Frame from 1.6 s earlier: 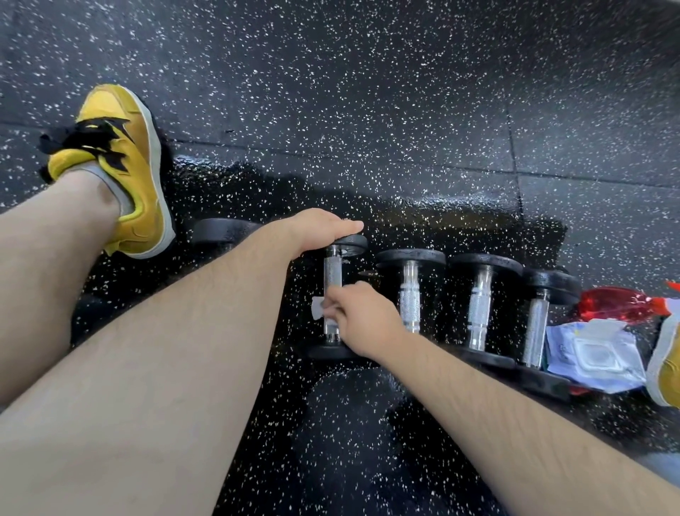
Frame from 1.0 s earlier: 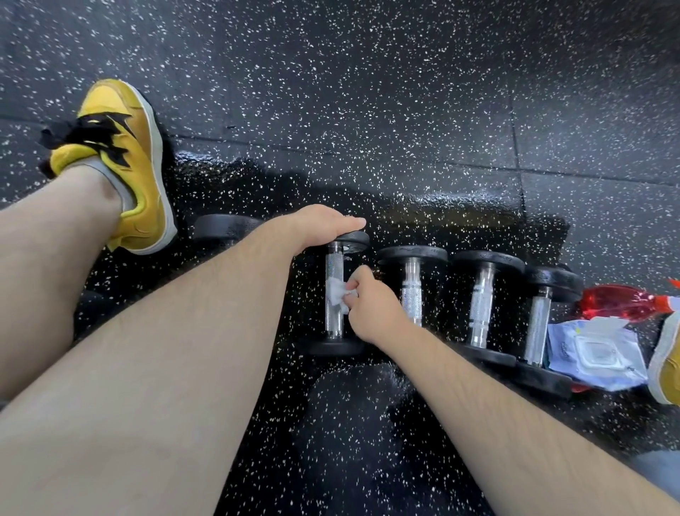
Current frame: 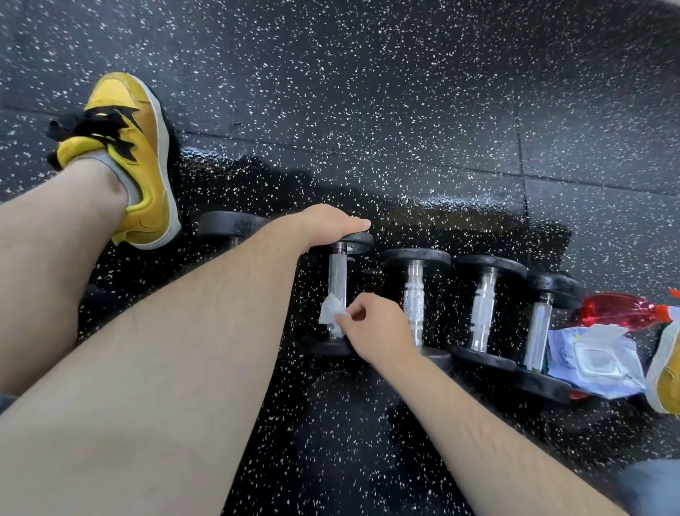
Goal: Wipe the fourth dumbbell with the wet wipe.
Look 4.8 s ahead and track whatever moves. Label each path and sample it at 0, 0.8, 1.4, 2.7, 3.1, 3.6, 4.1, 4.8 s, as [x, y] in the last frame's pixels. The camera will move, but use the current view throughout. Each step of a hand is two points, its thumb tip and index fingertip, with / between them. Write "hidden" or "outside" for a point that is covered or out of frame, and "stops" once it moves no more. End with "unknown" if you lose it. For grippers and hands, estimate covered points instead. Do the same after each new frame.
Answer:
white wet wipe: [331, 311] [319, 321] [326, 326] hidden [332, 328] [345, 329] [319, 325] [337, 320]
left hand: [371, 224]/[352, 237] [372, 223]/[350, 238] [373, 223]/[354, 232] [372, 224]/[353, 237] [374, 223]/[353, 238] [374, 223]/[354, 235] [374, 222]/[353, 227] [390, 229]/[360, 234]
right hand: [342, 313]/[347, 321] [324, 302]/[319, 296] [325, 310]/[326, 312] [333, 326]/[320, 327] [362, 326]/[339, 328] [375, 328]/[359, 333] [333, 325]/[328, 324] [322, 284]/[350, 288]

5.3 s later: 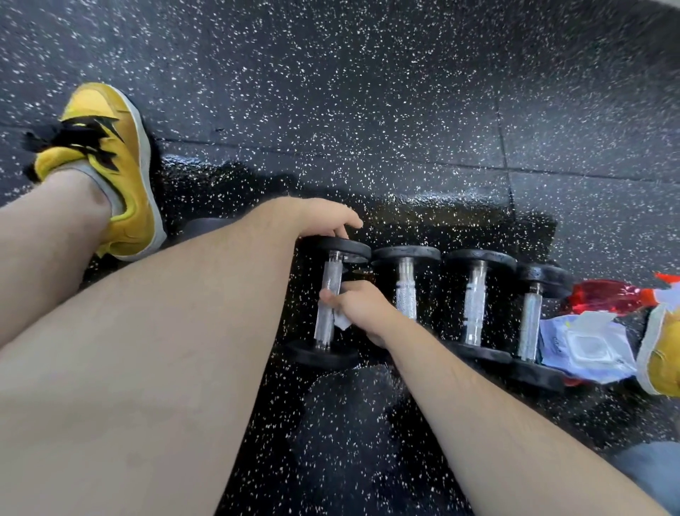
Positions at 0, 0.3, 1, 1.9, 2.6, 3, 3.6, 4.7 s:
white wet wipe: [342, 319] [348, 304] [332, 263] hidden [335, 260] [336, 260] [332, 264] [343, 266]
left hand: [361, 227]/[347, 247] [379, 238]/[350, 244] [374, 235]/[353, 256] [334, 235]/[321, 251] [337, 257]/[336, 257] [325, 255]/[339, 270] [332, 266]/[342, 290] [336, 262]/[340, 284]
right hand: [314, 291]/[323, 297] [357, 286]/[361, 269] [347, 264]/[340, 260] [342, 264]/[337, 264] [348, 273]/[342, 264] [343, 281]/[335, 263] [350, 280]/[335, 273] [341, 242]/[343, 248]

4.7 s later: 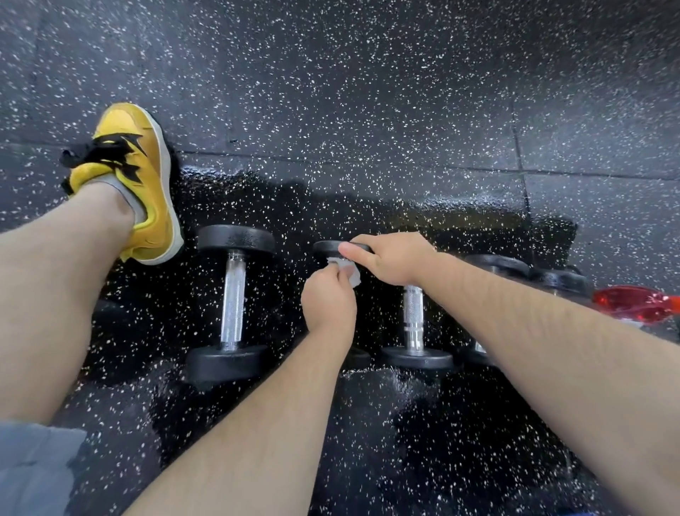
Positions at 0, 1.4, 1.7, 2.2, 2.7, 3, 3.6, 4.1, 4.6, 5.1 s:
white wet wipe: [346, 270] [345, 284] [348, 287] [361, 298] [357, 313] [360, 314] [343, 284] [333, 295] [353, 308] [329, 292]
left hand: [340, 266]/[344, 288] [326, 288]/[333, 304] [337, 298]/[343, 293] [321, 320]/[342, 311] [324, 328]/[345, 325] [341, 316]/[356, 316] [332, 288]/[339, 303] [333, 300]/[325, 314] [337, 310]/[337, 321] [320, 297]/[330, 302]

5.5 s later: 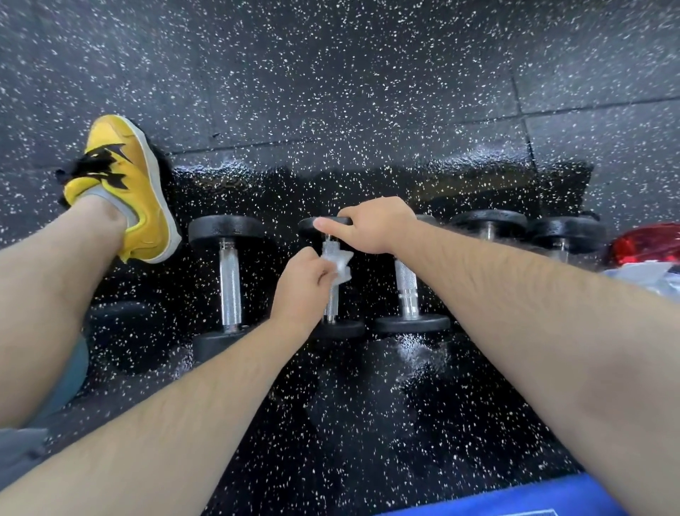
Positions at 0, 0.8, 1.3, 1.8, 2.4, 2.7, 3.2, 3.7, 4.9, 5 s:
white wet wipe: [338, 265] [339, 284] [329, 268] [316, 294] [337, 306] [342, 294] [335, 314] [337, 297] [319, 306] [315, 305]
left hand: [327, 269]/[327, 279] [314, 284]/[327, 283] [314, 277]/[317, 281] [304, 309]/[311, 302] [336, 306]/[323, 309] [339, 276]/[330, 277] [338, 301]/[344, 304] [334, 294]/[334, 299] [308, 309]/[322, 300] [309, 315]/[321, 304]
right hand: [318, 222]/[338, 216] [318, 221]/[338, 218] [318, 220]/[337, 221] [317, 220]/[339, 223] [317, 221]/[340, 225] [317, 222]/[340, 223] [317, 222]/[340, 226] [319, 222]/[343, 234] [318, 220]/[338, 230] [319, 220]/[338, 228]

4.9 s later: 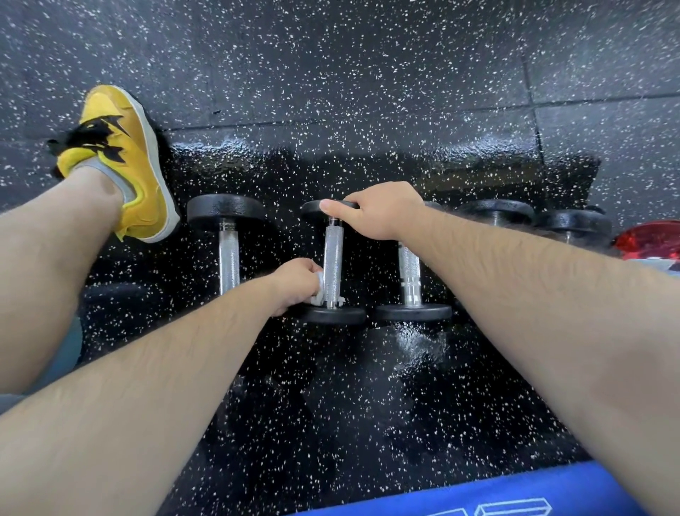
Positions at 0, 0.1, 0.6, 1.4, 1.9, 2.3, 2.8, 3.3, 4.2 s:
white wet wipe: [320, 291] [316, 291] [324, 252] [338, 225] stops
left hand: [309, 294]/[323, 285] [310, 300]/[322, 289] [316, 260]/[319, 248] [338, 221]/[332, 230] [337, 231]/[322, 230] [329, 230]/[342, 232] [349, 234]/[337, 234] [354, 231]/[355, 232] [351, 243]/[354, 243]
right hand: [323, 203]/[342, 215] [324, 202]/[342, 213] [322, 203]/[342, 211] [322, 206]/[357, 225] [321, 206]/[359, 226] [321, 204]/[344, 218] stops

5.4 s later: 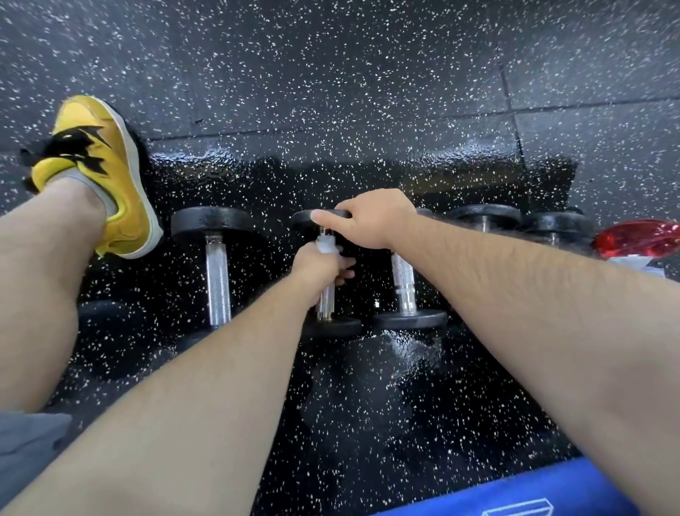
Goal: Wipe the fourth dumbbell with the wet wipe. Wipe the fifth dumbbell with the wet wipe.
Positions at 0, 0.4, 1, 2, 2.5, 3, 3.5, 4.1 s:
white wet wipe: [327, 246] [327, 250] [328, 253] [330, 278] [315, 293] [299, 310] [269, 220] [277, 271]
left hand: [346, 259]/[340, 254] [340, 259]/[331, 261] [342, 269]/[314, 261] [338, 306]/[337, 297] [344, 313]/[326, 305] [323, 309]/[301, 300] [286, 260]/[279, 246] [217, 223]/[215, 204]
right hand: [314, 216]/[337, 226] [314, 216]/[338, 225] [315, 216]/[340, 227] [315, 215]/[341, 224] [315, 215]/[341, 225] [313, 213]/[339, 215] [275, 239]/[273, 232] [297, 273]/[283, 261]

